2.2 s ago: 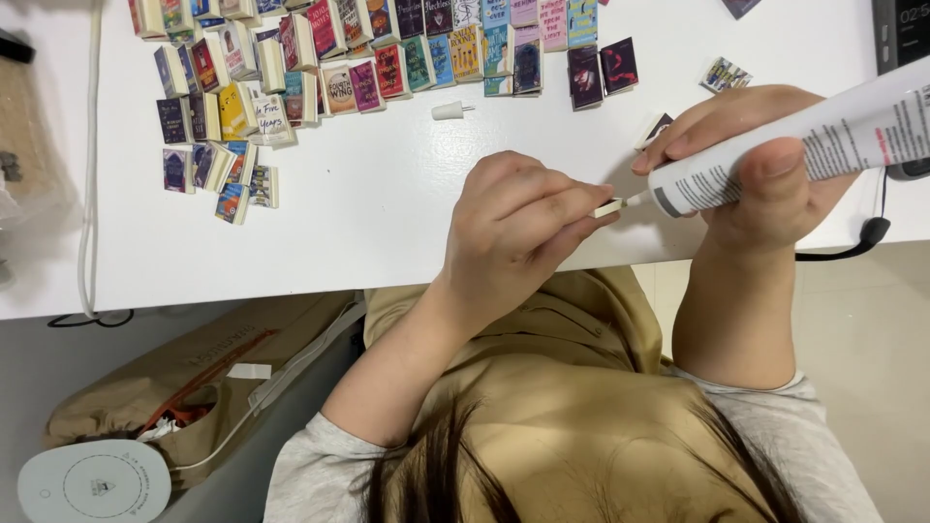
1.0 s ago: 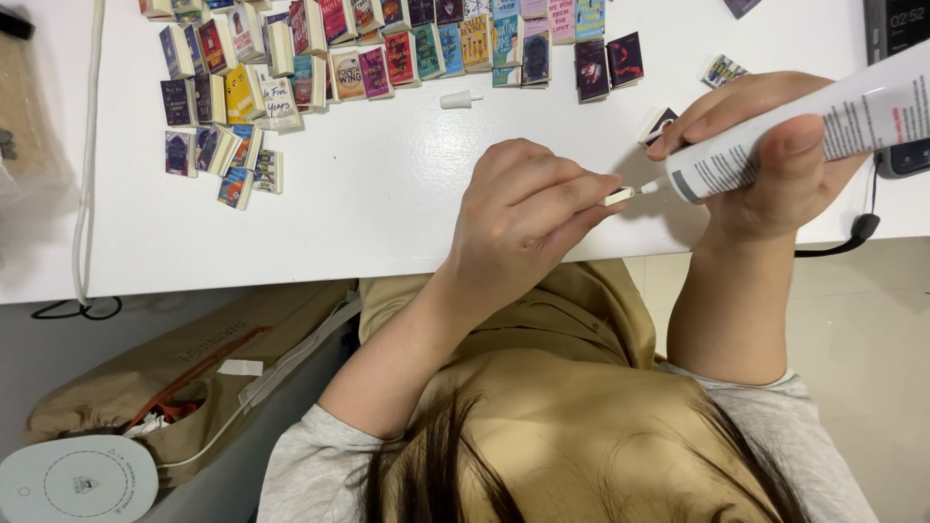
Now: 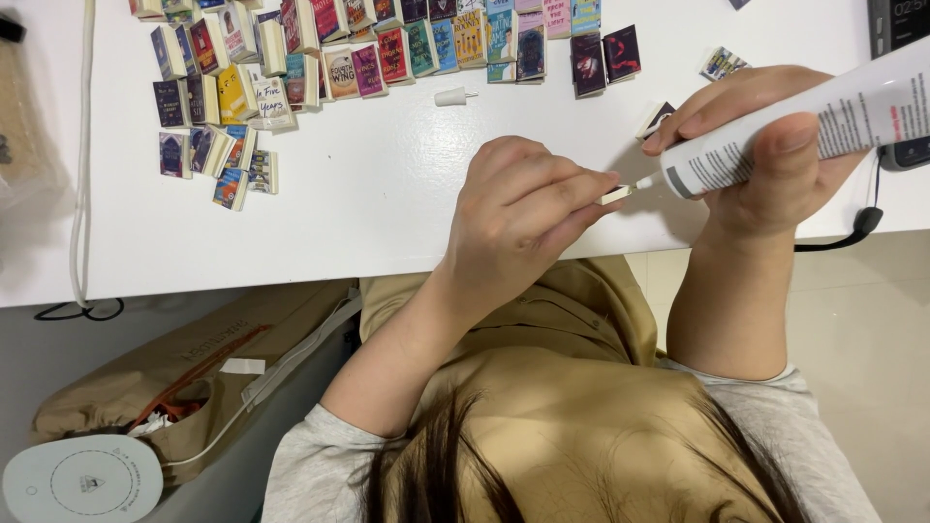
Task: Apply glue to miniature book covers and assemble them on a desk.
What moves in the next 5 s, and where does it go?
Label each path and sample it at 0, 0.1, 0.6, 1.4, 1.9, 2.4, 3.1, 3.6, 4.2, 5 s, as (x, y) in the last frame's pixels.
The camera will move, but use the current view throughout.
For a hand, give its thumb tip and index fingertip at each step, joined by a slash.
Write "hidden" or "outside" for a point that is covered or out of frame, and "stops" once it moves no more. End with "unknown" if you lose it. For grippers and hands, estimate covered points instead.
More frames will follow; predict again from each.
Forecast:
white glue tube: (817, 123) (816, 124) (813, 125) (816, 123) (869, 87) (864, 91) (876, 112) outside (893, 230) (794, 131)
dark miniature book with ribbon design: (615, 193) (614, 193) (612, 193) (612, 194) (615, 208) (611, 211) (603, 200) (592, 191) (535, 207) (559, 196)
left hand: (613, 198)/(611, 179) (613, 198)/(611, 179) (610, 197)/(610, 181) (611, 198)/(610, 182) (602, 209)/(618, 193) (599, 211)/(616, 197) (605, 211)/(608, 192) (589, 207)/(588, 179) (539, 225)/(541, 202) (563, 218)/(544, 200)
right hand: (794, 124)/(696, 133) (791, 127)/(696, 135) (783, 130)/(689, 138) (780, 133)/(688, 137) (913, 74)/(757, 121) (892, 84)/(740, 132) (922, 99)/(752, 121) outside (832, 250)/(740, 174) (741, 136)/(649, 127)

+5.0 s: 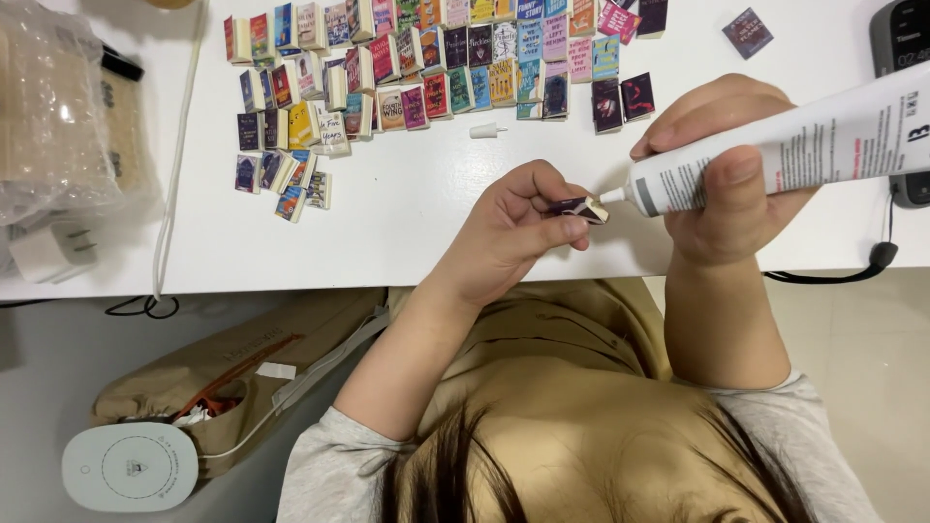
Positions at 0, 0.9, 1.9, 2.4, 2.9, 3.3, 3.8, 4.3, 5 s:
white glue tube: (792, 148) (783, 151) (795, 144) (806, 144) (811, 143) (816, 139) (817, 140) (812, 144) (817, 139)

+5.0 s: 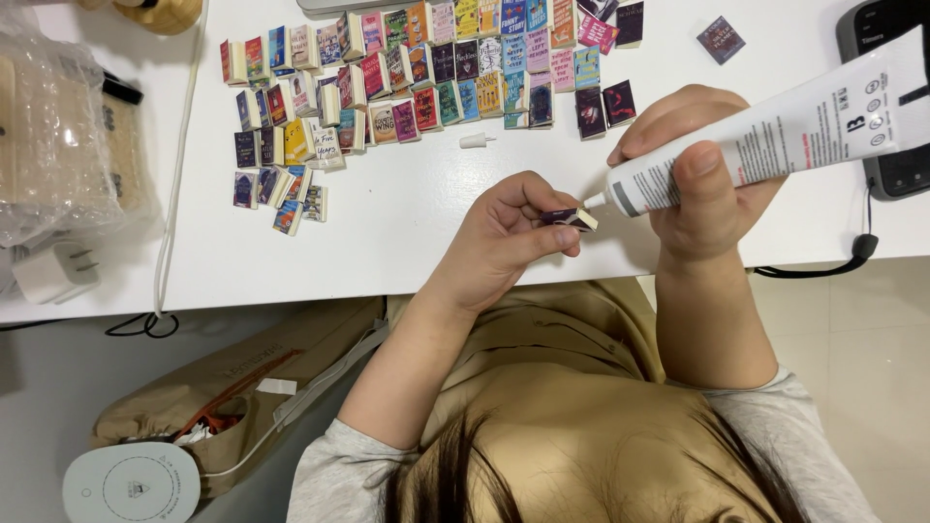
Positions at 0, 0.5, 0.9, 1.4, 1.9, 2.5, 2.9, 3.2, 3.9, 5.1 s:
white glue tube: (770, 137) (854, 94) outside outside (916, 171) (749, 202) (737, 215) (740, 216) (739, 215) (721, 305)
small white glue cap: (472, 141) (472, 141) (472, 141) (472, 141) (472, 141) (536, 203) (593, 258) (596, 271) (598, 273) (609, 285)
left hand: (572, 237)/(554, 220) (580, 245)/(562, 224) (586, 242)/(582, 225) (538, 218)/(552, 228) (490, 199)/(492, 167) (487, 181)/(487, 166) (591, 257)/(586, 240) (599, 271)/(598, 257) (604, 275)/(606, 260) (620, 320)/(630, 289)
right hand: (697, 144)/(634, 151) (858, 85)/(743, 101) outside/(877, 108) outside/(846, 151) (914, 149)/(823, 146) (668, 212)/(679, 152) (723, 237)/(670, 184) (714, 235)/(666, 184) (708, 237)/(654, 187) (606, 316)/(640, 257)

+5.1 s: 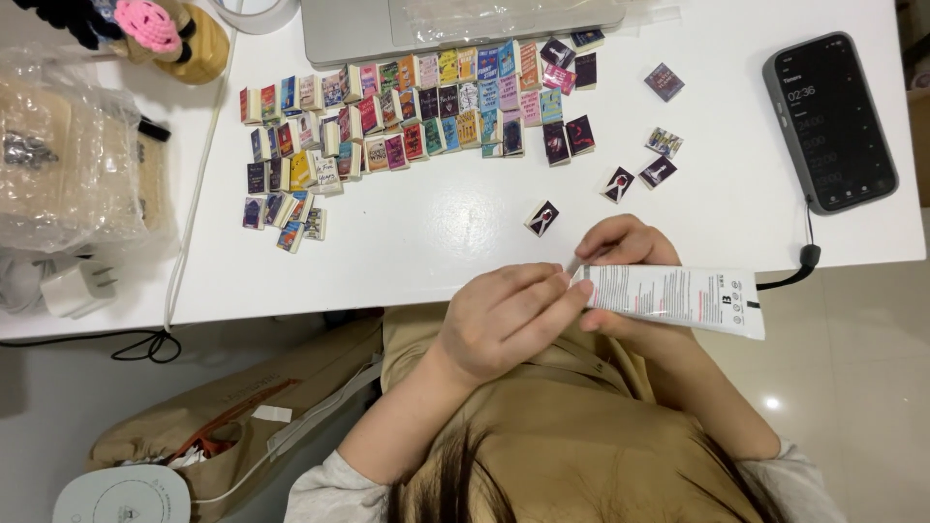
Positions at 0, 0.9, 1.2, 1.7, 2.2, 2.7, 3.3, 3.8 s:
white glue tube: (666, 295) (694, 287) (706, 294) (781, 76) (738, 48) stops
small white glue cap: (568, 280) (589, 288) (597, 299) (646, 242) (699, 178) (759, 108) stops
dark miniature book with ribbon design: (542, 218) (542, 218) (542, 218) (542, 218) (543, 216) (545, 195) stops
dark miniature book with ribbon design: (618, 185) (618, 185) (618, 185) (618, 185) (618, 185) (628, 194) (609, 260) (619, 250)
left hand: (582, 315)/(591, 288) (567, 299)/(579, 289) (586, 303)/(588, 301) (577, 270)/(545, 186) (531, 235)/(525, 177) (510, 229)/(505, 190) (590, 279)/(592, 262) (614, 286)/(608, 250)
right hand: (579, 322)/(607, 267) (603, 341)/(613, 273) (619, 326)/(625, 292) (749, 150)/(815, 68) (726, 100)/(802, 37) (623, 226)/(628, 191) (596, 282)/(610, 248) (609, 260)/(624, 269)

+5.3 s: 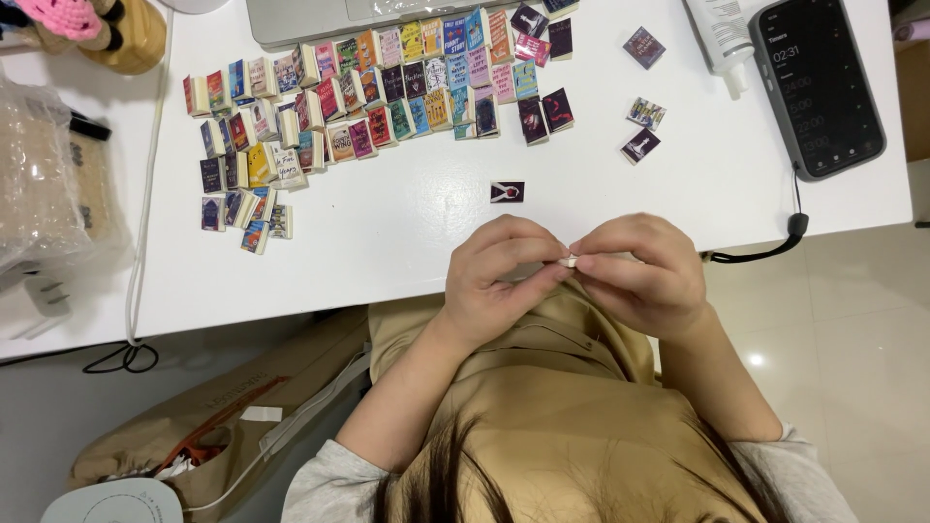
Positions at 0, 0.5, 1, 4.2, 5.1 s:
dark miniature book with ribbon design: (570, 261) (580, 262) (581, 262) (501, 191) (558, 210)
left hand: (569, 264)/(567, 251) (572, 262)/(572, 250) (570, 262)/(570, 251) (486, 207)/(495, 190) (559, 240)/(534, 190)
right hand: (575, 261)/(574, 264) (580, 266)/(577, 248) (590, 267)/(593, 271) (868, 382)/(855, 372) (572, 217)/(571, 180)

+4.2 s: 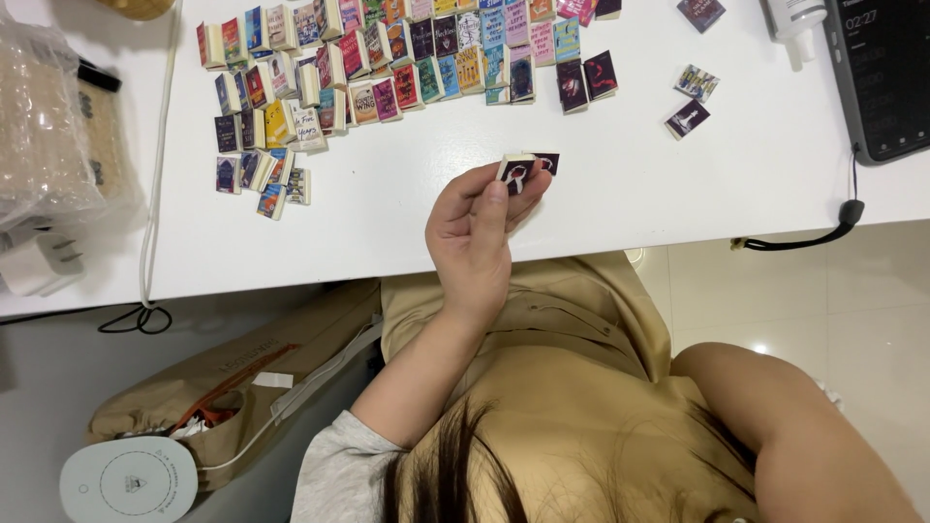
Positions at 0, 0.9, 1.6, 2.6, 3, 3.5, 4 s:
dark miniature book with ribbon design: (514, 174) (575, 197) (568, 187) (578, 195) (581, 198) (576, 226) (566, 221)
left hand: (498, 190)/(508, 172) (573, 228)/(550, 175) (557, 205)/(534, 174) (563, 211)/(538, 168) (565, 215)/(544, 174) (579, 237)/(574, 215) (572, 226)/(567, 210)
right hand: (882, 385)/(869, 375) (589, 205)/(590, 165) (563, 202)/(569, 156) (571, 207)/(581, 171) (576, 209)/(586, 183) (582, 215)/(584, 230) (581, 210)/(566, 218)

